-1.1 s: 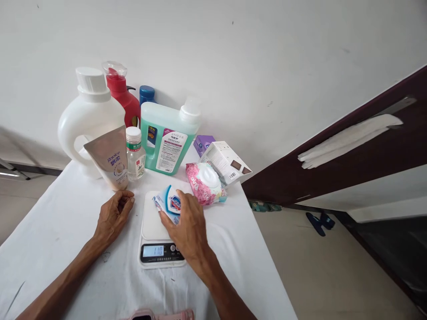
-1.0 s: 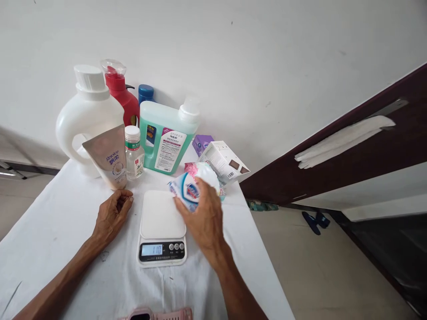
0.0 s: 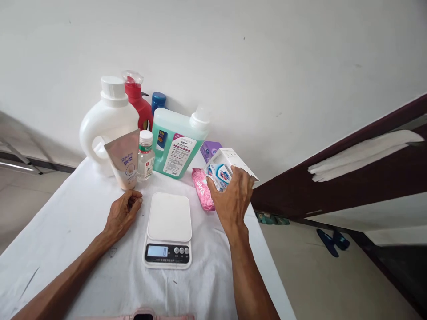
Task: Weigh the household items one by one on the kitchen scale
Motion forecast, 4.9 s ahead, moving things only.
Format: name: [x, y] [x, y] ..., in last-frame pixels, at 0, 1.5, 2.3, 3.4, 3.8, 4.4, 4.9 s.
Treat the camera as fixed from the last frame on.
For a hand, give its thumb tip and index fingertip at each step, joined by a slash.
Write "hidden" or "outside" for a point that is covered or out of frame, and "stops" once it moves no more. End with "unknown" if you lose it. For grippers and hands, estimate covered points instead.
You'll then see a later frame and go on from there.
clear water bottle with green label: [145, 156] [148, 157] [182, 189] stops
left hand: [141, 199]/[140, 199] [130, 190]/[123, 201] [132, 192]/[125, 201] stops
right hand: [208, 178]/[224, 167] [137, 148]/[143, 148] [171, 182]/[174, 179] [207, 211]/[205, 221] [206, 212]/[204, 222] [206, 212]/[205, 221] [178, 216]/[198, 189]

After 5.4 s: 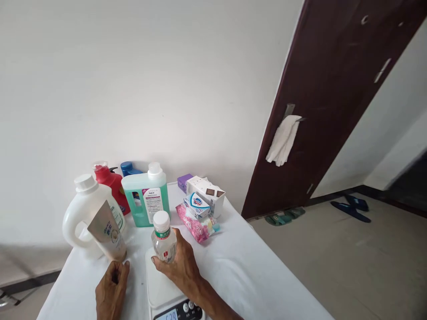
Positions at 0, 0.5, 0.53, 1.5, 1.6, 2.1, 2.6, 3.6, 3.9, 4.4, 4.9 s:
clear water bottle with green label: [164, 240] [234, 217] [234, 215] [225, 212] stops
beige conditioner tube: [109, 233] [109, 233] [109, 233] [109, 233] [109, 233] [109, 233] [107, 225] [163, 226] stops
left hand: [129, 261]/[121, 280] [128, 261]/[121, 279] [128, 261]/[121, 279] [129, 262]/[121, 279] [130, 261]/[121, 279] [89, 233]/[60, 238] [122, 231]/[115, 234] [180, 244]/[171, 246] [141, 249]/[147, 247] [126, 253]/[130, 259] [125, 253]/[129, 259]
right hand: [156, 258]/[165, 235] [219, 225]/[232, 215] [220, 224]/[232, 215] [212, 223]/[221, 213] [213, 225]/[222, 214] [231, 256]/[238, 259] [230, 254]/[233, 259] [230, 255]/[232, 260] [229, 256]/[232, 260] stops

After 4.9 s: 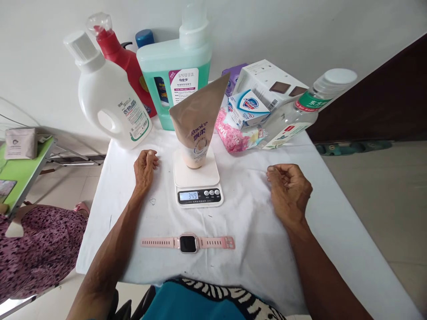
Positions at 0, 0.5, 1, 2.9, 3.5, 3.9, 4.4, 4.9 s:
beige conditioner tube: [198, 124] [196, 127] [208, 102] [256, 24] stops
green detergent jug: [176, 77] [176, 77] [176, 77] [176, 77] [175, 90] [175, 82] [176, 114] [196, 126]
left hand: [151, 150]/[156, 155] [194, 158]/[180, 129] [229, 118]/[222, 122] [242, 45]/[230, 50] [167, 80]/[158, 93] [174, 81]/[158, 90] [156, 125]/[143, 137] [180, 132]/[160, 148]
right hand: [268, 168]/[270, 170] [270, 166]/[270, 170] [277, 163]/[271, 172] [270, 166]/[264, 174] [265, 165]/[263, 171] [264, 164]/[263, 172] [262, 167]/[262, 172] [263, 168]/[263, 173]

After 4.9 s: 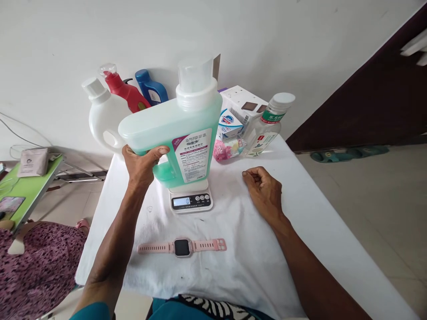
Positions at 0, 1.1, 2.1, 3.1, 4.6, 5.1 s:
green detergent jug: [179, 140] [189, 138] [189, 138] [149, 93] hidden [193, 84]
left hand: [165, 144]/[151, 157] [152, 163]/[151, 176] [142, 164]/[153, 157] [143, 81]/[137, 110] unknown
right hand: [244, 173]/[246, 178] [241, 174]/[244, 178] [244, 169]/[244, 177] [181, 149]/[189, 121] [221, 167]/[216, 165] [232, 175]/[226, 176]

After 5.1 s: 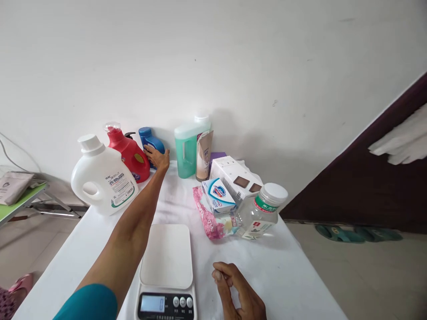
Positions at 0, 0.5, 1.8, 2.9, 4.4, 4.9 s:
blue plastic bottle: [153, 147] [161, 151] [160, 219] [179, 216] [179, 216] [159, 202]
left hand: [168, 149]/[148, 144] [165, 156]/[157, 150] [148, 245]/[146, 215] [107, 251]/[141, 226] unknown

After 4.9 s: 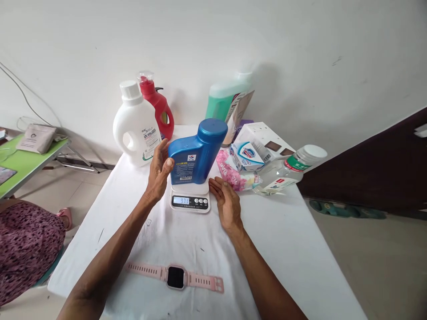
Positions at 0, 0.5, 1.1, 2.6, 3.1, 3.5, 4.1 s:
blue plastic bottle: [195, 156] [190, 157] [203, 120] [224, 129] stops
white detergent jug: [136, 127] [136, 127] [136, 127] [136, 127] [138, 129] [142, 116] [194, 140]
left hand: [169, 158]/[170, 139] [192, 159]/[180, 145] [204, 120]/[189, 111] [145, 123]/[117, 108] [133, 126]/[126, 134] [130, 117]/[121, 135] [185, 136]/[167, 149]
right hand: [224, 181]/[216, 178] [220, 200]/[214, 191] [222, 198]/[216, 192] [218, 199]/[214, 192] [220, 196]/[215, 192] [221, 196]/[215, 192] [223, 198]/[218, 193]

